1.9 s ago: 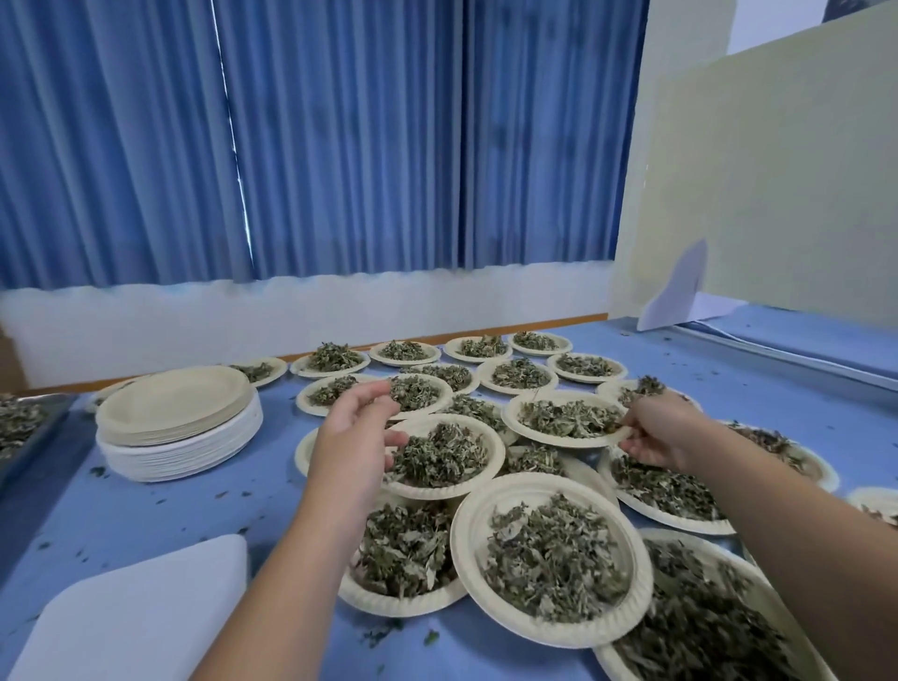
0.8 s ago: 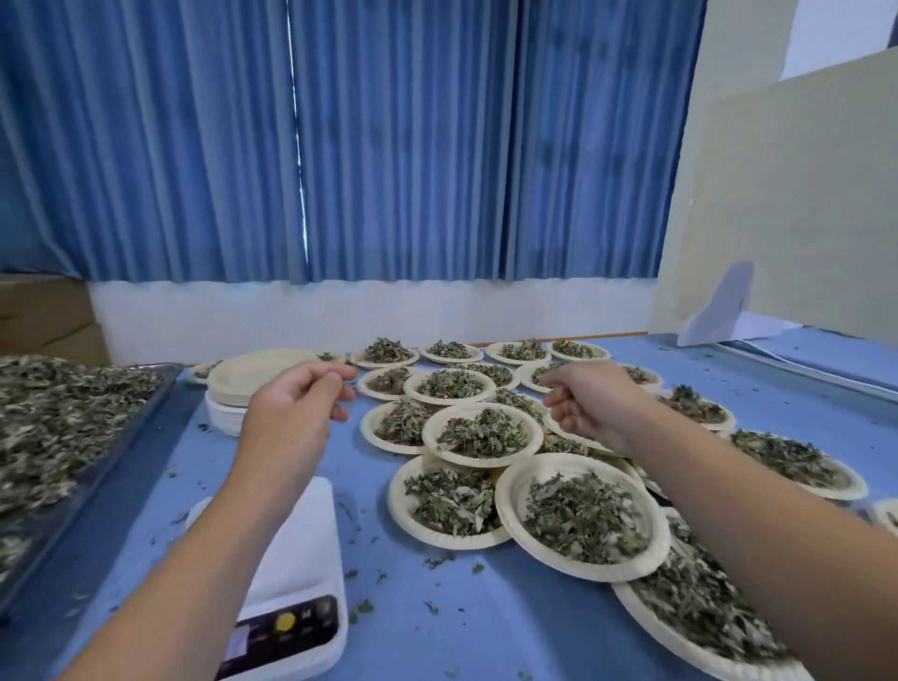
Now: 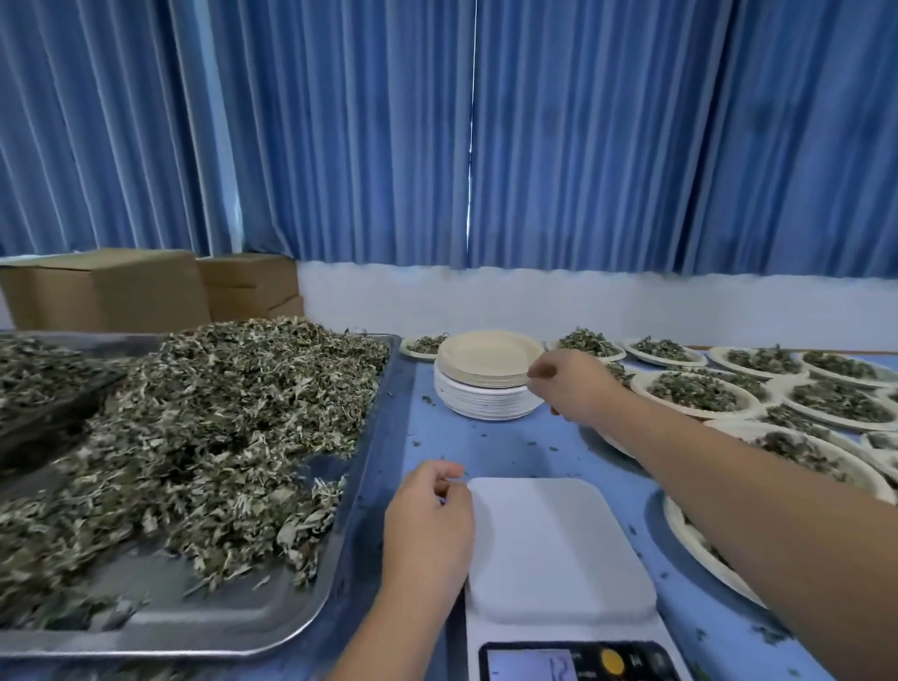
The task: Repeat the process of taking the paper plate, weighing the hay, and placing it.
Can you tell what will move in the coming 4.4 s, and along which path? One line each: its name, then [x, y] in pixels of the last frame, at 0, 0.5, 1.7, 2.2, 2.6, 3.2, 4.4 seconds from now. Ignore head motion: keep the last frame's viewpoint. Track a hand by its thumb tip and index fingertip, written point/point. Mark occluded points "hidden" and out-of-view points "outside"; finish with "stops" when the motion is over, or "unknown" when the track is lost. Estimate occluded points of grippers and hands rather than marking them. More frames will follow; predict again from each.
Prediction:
beige paper plate: [490, 352] [481, 352] [542, 494] [548, 533] stops
left hand: [451, 479]/[466, 467] [448, 471]/[462, 461] [444, 478]/[450, 487] [435, 472]/[448, 477] [422, 455]/[431, 462] [328, 460]/[331, 459] [311, 457]/[293, 468]
right hand: [530, 380]/[526, 379] [505, 369]/[495, 375] [619, 482]/[601, 474] [629, 500]/[604, 491] [657, 469]/[636, 475] [656, 472]/[640, 474] [657, 663]/outside

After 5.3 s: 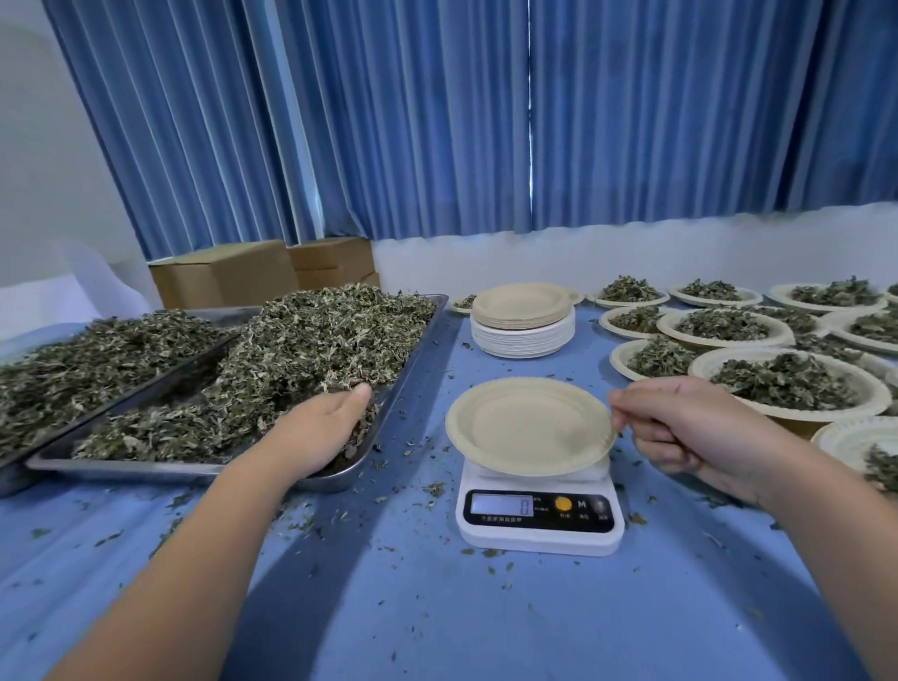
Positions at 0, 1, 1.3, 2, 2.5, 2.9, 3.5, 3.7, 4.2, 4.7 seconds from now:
handful of dried hay: [337, 425] [336, 438] [324, 423] [525, 357] [539, 420] stops
handful of dried hay: hidden hidden hidden hidden hidden [347, 430] [357, 427] [357, 418] [346, 394] [340, 379]
left hand: [367, 383]/[367, 399] [378, 430]/[359, 452] [362, 416]/[347, 436] [552, 336]/[540, 357] [522, 339]/[533, 342] [378, 381]/[383, 369] [349, 436]/[380, 407] [362, 425]/[377, 405] [357, 381]/[342, 370] [352, 364]/[355, 374]
right hand: [604, 399]/[617, 431] [607, 401]/[614, 431] [609, 397]/[616, 425] [616, 382]/[620, 411] [612, 384]/[619, 413] [612, 385]/[619, 414] [616, 393]/[620, 422] stops

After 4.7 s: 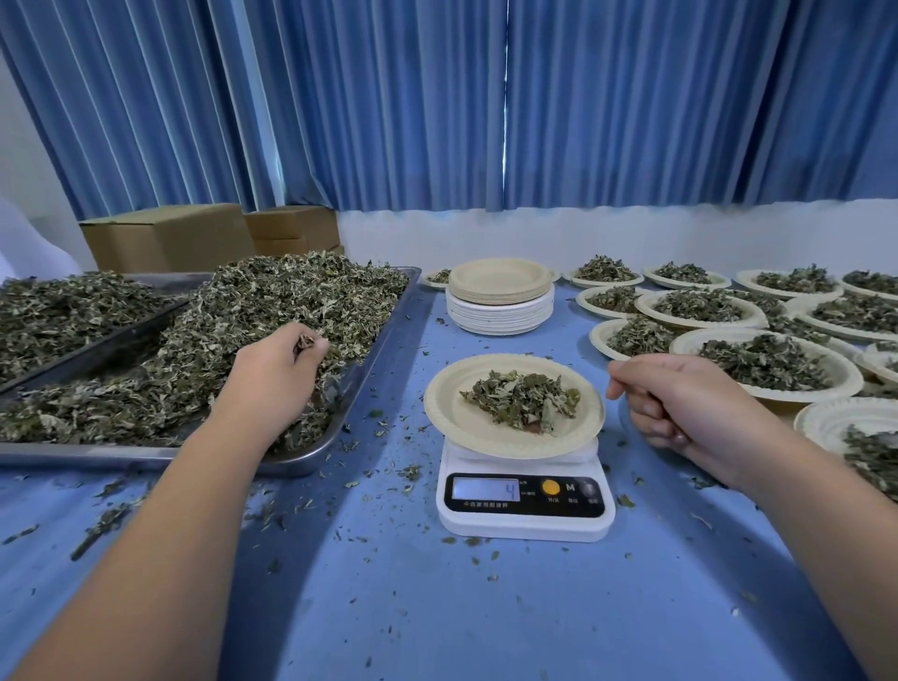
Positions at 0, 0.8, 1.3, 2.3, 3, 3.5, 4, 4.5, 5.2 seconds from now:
handful of dried hay: [305, 351] [507, 356] [507, 387] [507, 387] hidden hidden hidden hidden hidden
small clump of dried hay: hidden hidden hidden hidden [531, 371] [515, 349] [502, 330] [377, 287] hidden
left hand: [319, 335]/[322, 346] [512, 298]/[518, 306] [488, 288]/[497, 300] [463, 311]/[473, 296] [548, 378]/[557, 357] [502, 337]/[530, 326] [502, 324]/[524, 315] [372, 280]/[389, 265] [351, 339]/[353, 328]
right hand: [609, 369]/[612, 397] [604, 362]/[611, 393] [599, 365]/[607, 396] [600, 366]/[604, 398] [589, 366]/[597, 397] [592, 368]/[599, 399] stops

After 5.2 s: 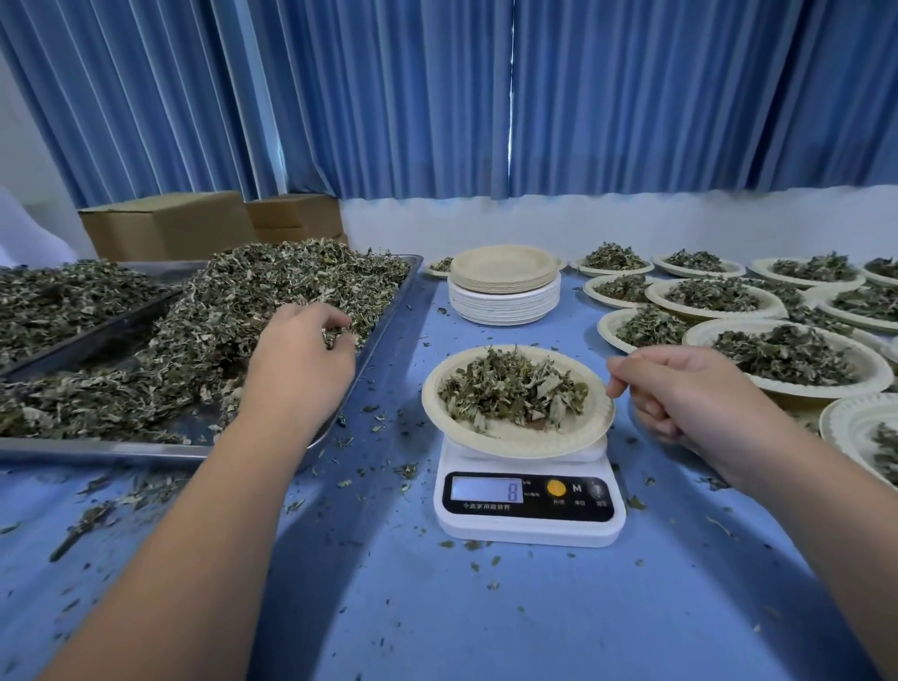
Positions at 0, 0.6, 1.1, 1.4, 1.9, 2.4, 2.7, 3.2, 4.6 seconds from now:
beige paper plate: [516, 400] [516, 400] [516, 400] [516, 400] [516, 400] [516, 400] [520, 402] [564, 361] outside
pinch of dried hay: hidden [489, 374] [482, 353] [462, 331] [331, 322] hidden hidden hidden hidden
left hand: [345, 330]/[347, 317] [514, 386]/[523, 341] [492, 354]/[512, 341] [464, 328]/[475, 310] [332, 327]/[337, 303] [452, 345]/[445, 332] [460, 351]/[445, 341] [456, 318]/[480, 320] outside
right hand: [605, 364]/[615, 401] [600, 367]/[608, 402] [604, 367]/[610, 402] [607, 366]/[613, 401] [606, 364]/[614, 400] [618, 367]/[611, 380] [605, 373]/[596, 398] [655, 346]/[635, 339] outside

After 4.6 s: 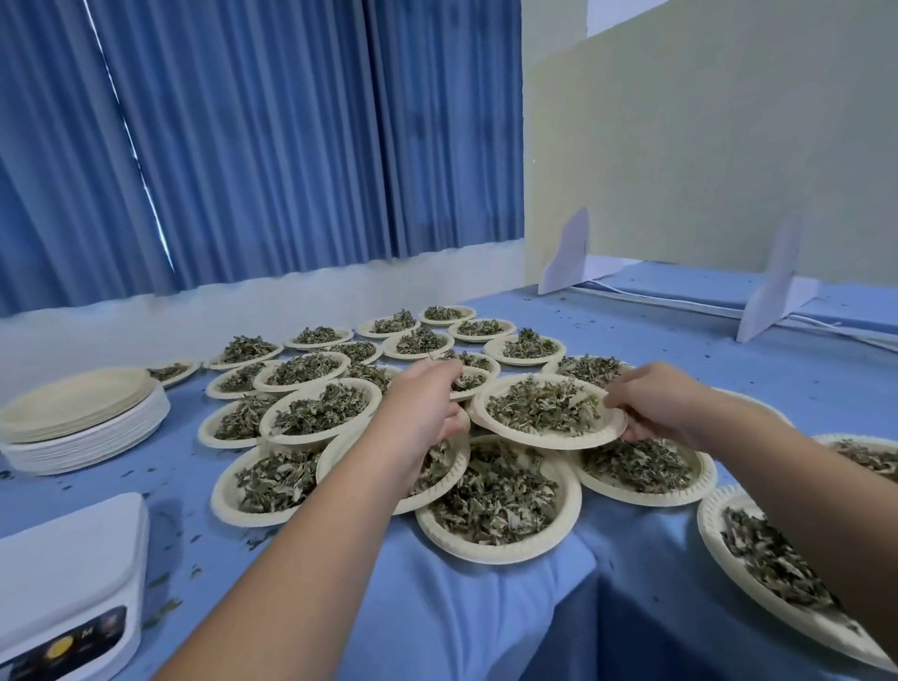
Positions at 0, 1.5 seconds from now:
beige paper plate: [547, 410] [503, 438]
left hand: [458, 361]/[461, 362] [147, 425]/[172, 418]
right hand: [612, 405]/[607, 409] [301, 394]/[288, 410]

